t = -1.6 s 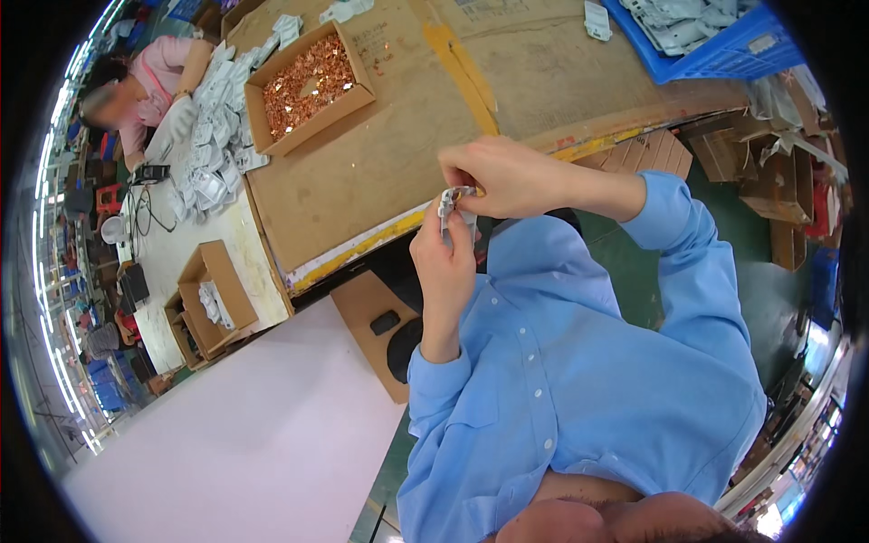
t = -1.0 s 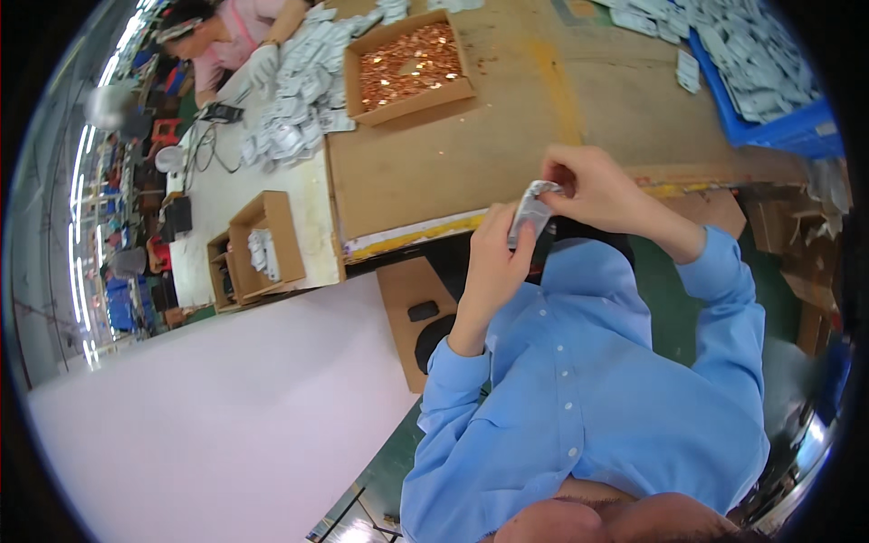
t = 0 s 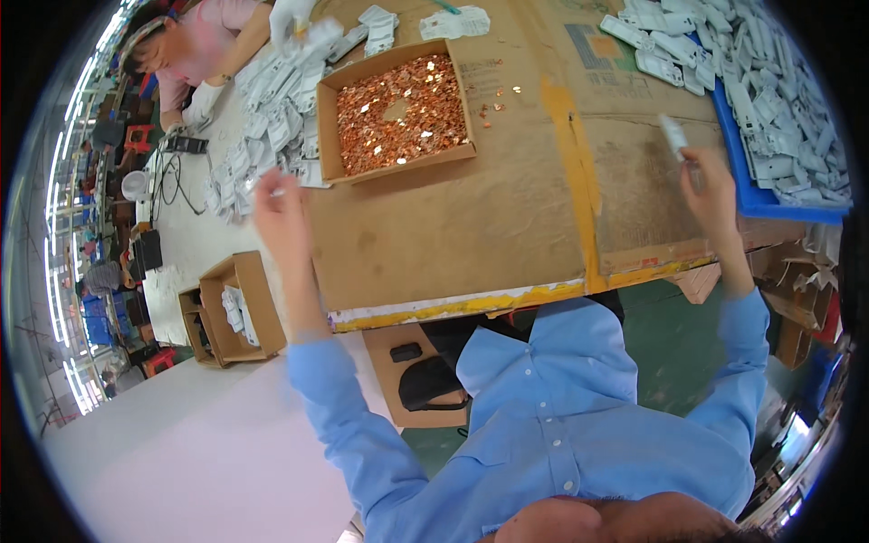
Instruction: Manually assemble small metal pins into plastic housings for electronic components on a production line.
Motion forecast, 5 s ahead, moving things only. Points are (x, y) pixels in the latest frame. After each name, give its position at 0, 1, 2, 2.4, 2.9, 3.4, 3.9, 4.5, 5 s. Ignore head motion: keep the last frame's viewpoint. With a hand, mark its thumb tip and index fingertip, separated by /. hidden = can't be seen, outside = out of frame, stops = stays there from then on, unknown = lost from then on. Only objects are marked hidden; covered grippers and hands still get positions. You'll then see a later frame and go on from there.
white plastic housing: (675, 138) (395, 328) (400, 317) (402, 309) (408, 302) (411, 305) (409, 305) (418, 330) (536, 404)
left hand: (290, 178)/(282, 172) (425, 329)/(408, 299) (432, 319)/(424, 297) (431, 315)/(425, 294) (438, 312)/(431, 289) (439, 313)/(431, 292) (439, 314)/(430, 292) (452, 322)/(435, 293) (553, 349)/(531, 302)
right hand: (688, 168)/(686, 153) (411, 90)/(415, 80) (411, 96)/(413, 85) (398, 94)/(412, 81) (402, 100)/(402, 93) (403, 97)/(400, 93) (397, 96)/(393, 95) (427, 187)/(433, 182) (548, 342)/(547, 335)

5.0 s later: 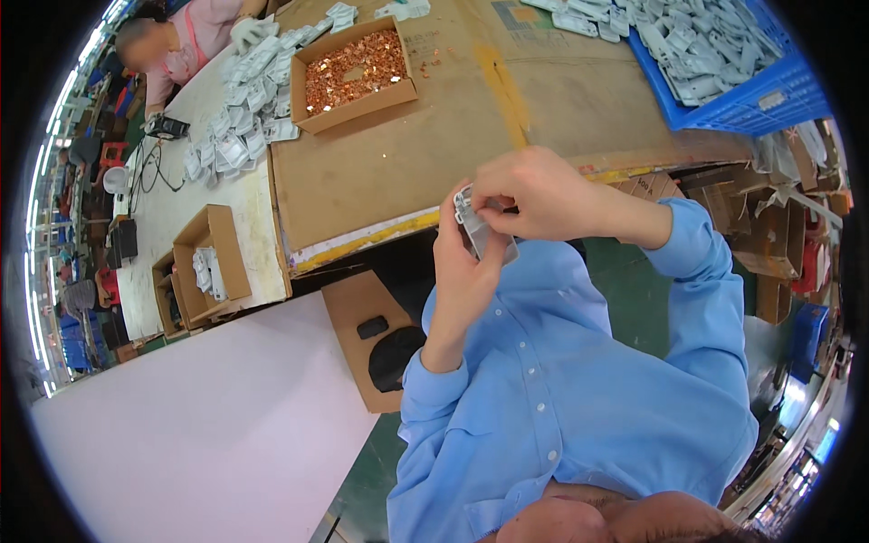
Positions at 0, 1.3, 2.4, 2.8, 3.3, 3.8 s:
white plastic housing: (479, 224) (496, 238) (499, 227) (497, 223) (491, 218) (304, 158)
left hand: (501, 224)/(473, 183) (489, 231)/(495, 206) (499, 223)/(500, 198) (501, 217)/(500, 195) (492, 220)/(485, 195) (305, 167)/(300, 166)
right hand: (493, 213)/(491, 206) (501, 224)/(514, 210) (508, 216)/(517, 199) (510, 218)/(512, 204) (502, 201)/(507, 189) (542, 27)/(543, 9)

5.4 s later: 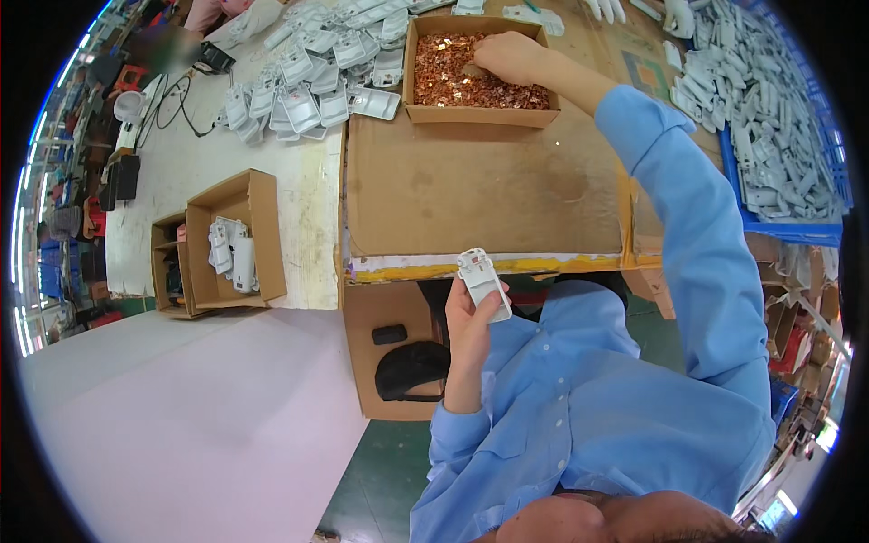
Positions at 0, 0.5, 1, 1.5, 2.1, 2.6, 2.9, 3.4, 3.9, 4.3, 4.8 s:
white plastic housing: (483, 282) (484, 279) (498, 277) (567, 270) (589, 285) (586, 284) (590, 285) (588, 288) (591, 290) (595, 295) (593, 297)
left hand: (496, 293)/(481, 265) (498, 289)/(485, 264) (510, 286)/(502, 260) (577, 278)/(573, 253) (589, 284)/(586, 255) (595, 292)/(586, 259) (597, 291)/(591, 259) (588, 282)/(587, 269) (590, 282)/(591, 270) (596, 288)/(597, 279) (599, 295)/(600, 286)
right hand: (491, 64)/(490, 63) (495, 71)/(491, 66) (537, 105)/(540, 103) (631, 265)/(628, 257) (611, 289)/(610, 283) (603, 281)/(603, 276) (609, 274)/(615, 264) (604, 283)/(604, 272) (606, 283)/(607, 274) (610, 291)/(611, 279) (606, 294)/(608, 280)

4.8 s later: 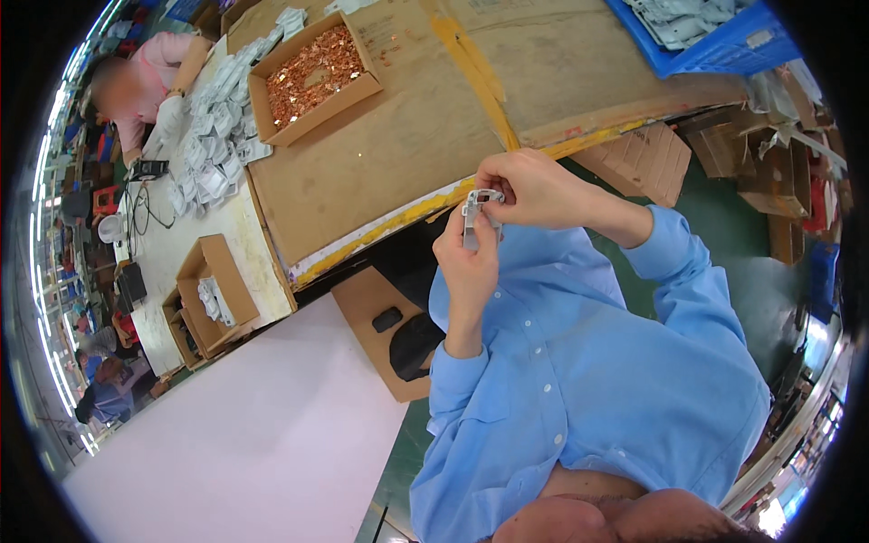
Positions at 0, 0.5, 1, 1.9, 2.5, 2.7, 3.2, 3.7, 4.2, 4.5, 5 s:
white plastic housing: (479, 216) (430, 183) (202, 148) hidden hidden hidden hidden hidden hidden hidden hidden
white plastic housing: hidden hidden hidden (409, 209) (401, 237) (401, 241) (379, 256) (382, 244) (450, 231) (459, 231) (460, 228)
left hand: (483, 211)/(488, 201) (426, 206)/(421, 197) (207, 151)/(199, 160) (422, 225)/(411, 185) (404, 243)/(374, 216) (405, 245)/(374, 221) (384, 253)/(361, 235) (384, 244)/(377, 221) (459, 230)/(453, 205) stops
right hand: (490, 207)/(490, 192) (485, 118)/(487, 102) (544, 3)/outside (440, 206)/(423, 205) (327, 139)/(329, 136) (313, 75)/(313, 72) (324, 72)/(320, 70) (350, 175)/(354, 172) (448, 197)/(440, 200) (477, 181)/(472, 172) (466, 217)/(463, 208)

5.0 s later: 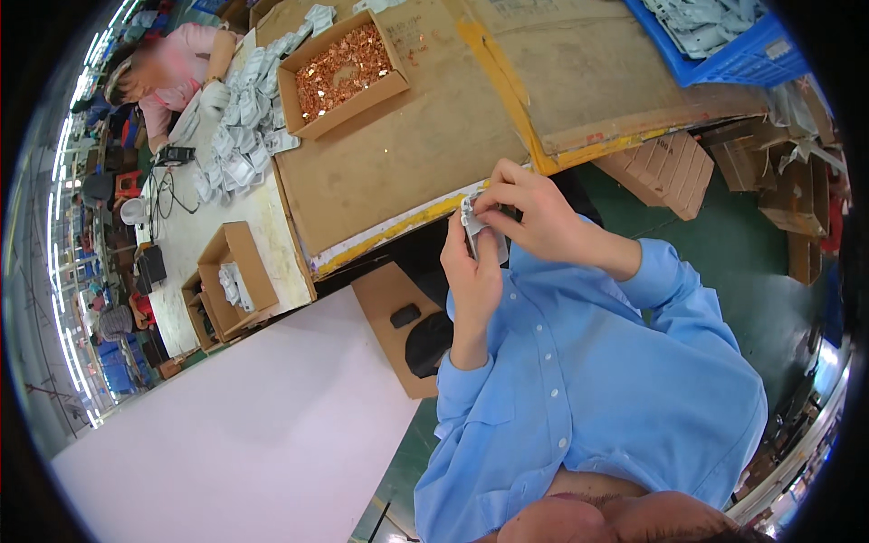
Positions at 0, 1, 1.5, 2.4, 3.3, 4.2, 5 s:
white plastic housing: (482, 227) (487, 224) (487, 220) (494, 225) (432, 213) hidden hidden
white plastic housing: hidden hidden hidden hidden hidden outside (445, 173)
left hand: (485, 226)/(481, 204) (481, 218)/(489, 206) (485, 216)/(490, 205) (496, 222)/(500, 208) (424, 219)/(420, 213) (285, 159)/(272, 159) (441, 204)/(418, 187)
right hand: (488, 216)/(486, 207) (491, 208)/(500, 195) (496, 207)/(504, 192) (503, 215)/(512, 199) (537, 89)/(537, 74) outside (466, 146)/(454, 136)

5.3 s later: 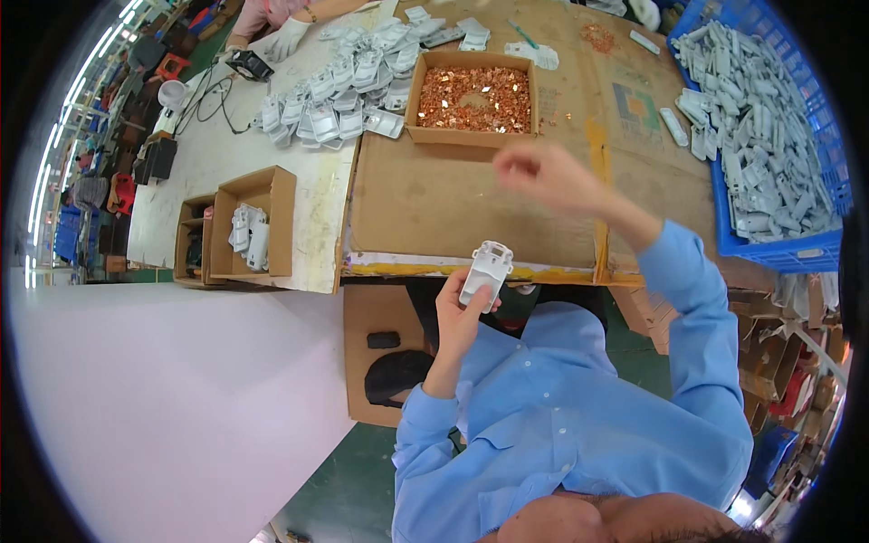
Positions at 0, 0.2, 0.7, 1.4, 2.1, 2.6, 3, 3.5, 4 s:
white plastic housing: (486, 274) (477, 286) (480, 293) (483, 294) (476, 269) (530, 273) (540, 281) (543, 284) (550, 281)
left hand: (488, 287)/(483, 272) (488, 296)/(477, 273) (492, 306)/(476, 266) (494, 304)/(477, 264) (484, 279)/(458, 236) (543, 283)/(519, 232) (556, 296)/(532, 236) (548, 299)/(533, 244) (550, 294)/(537, 245)
right hand: (505, 176)/(500, 169) (488, 96)/(489, 94) (477, 97)/(477, 93) (472, 95)/(471, 94) (487, 122)/(487, 117) (547, 270)/(545, 255) (553, 263)/(558, 257) (557, 267)/(562, 251) (561, 268)/(561, 243)

